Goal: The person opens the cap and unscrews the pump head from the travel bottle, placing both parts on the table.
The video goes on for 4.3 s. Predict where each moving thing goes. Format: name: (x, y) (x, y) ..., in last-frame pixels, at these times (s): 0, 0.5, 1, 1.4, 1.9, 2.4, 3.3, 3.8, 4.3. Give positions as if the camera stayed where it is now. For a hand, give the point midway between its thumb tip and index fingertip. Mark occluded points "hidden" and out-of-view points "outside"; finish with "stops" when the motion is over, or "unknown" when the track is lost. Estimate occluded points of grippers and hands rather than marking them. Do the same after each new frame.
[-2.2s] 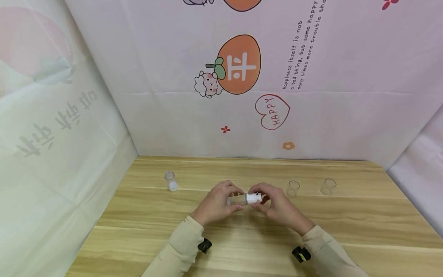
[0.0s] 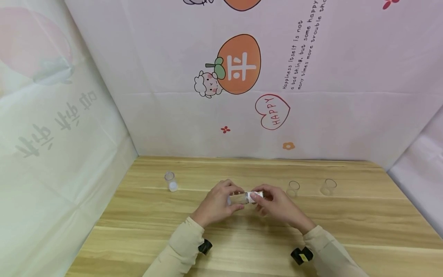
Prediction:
clear travel bottle: (237, 199) (239, 200) (238, 200) (237, 201) (233, 200) (231, 200) (225, 197) stops
white pump head: (255, 197) (256, 198) (256, 197) (258, 197) (260, 195) (259, 193) (245, 190) (242, 188) (241, 187)
left hand: (248, 200) (249, 201) (248, 202) (246, 203) (242, 202) (240, 201) (235, 197) stops
right hand: (255, 195) (255, 197) (255, 198) (256, 199) (258, 198) (257, 194) (244, 189) stops

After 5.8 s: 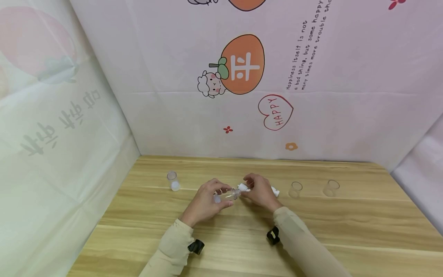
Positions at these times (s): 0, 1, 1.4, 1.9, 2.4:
clear travel bottle: (226, 196) (221, 191) (214, 186) (210, 184) (209, 184)
left hand: (237, 197) (231, 190) (222, 183) (217, 180) (215, 180)
right hand: (247, 186) (262, 197) (263, 200) stops

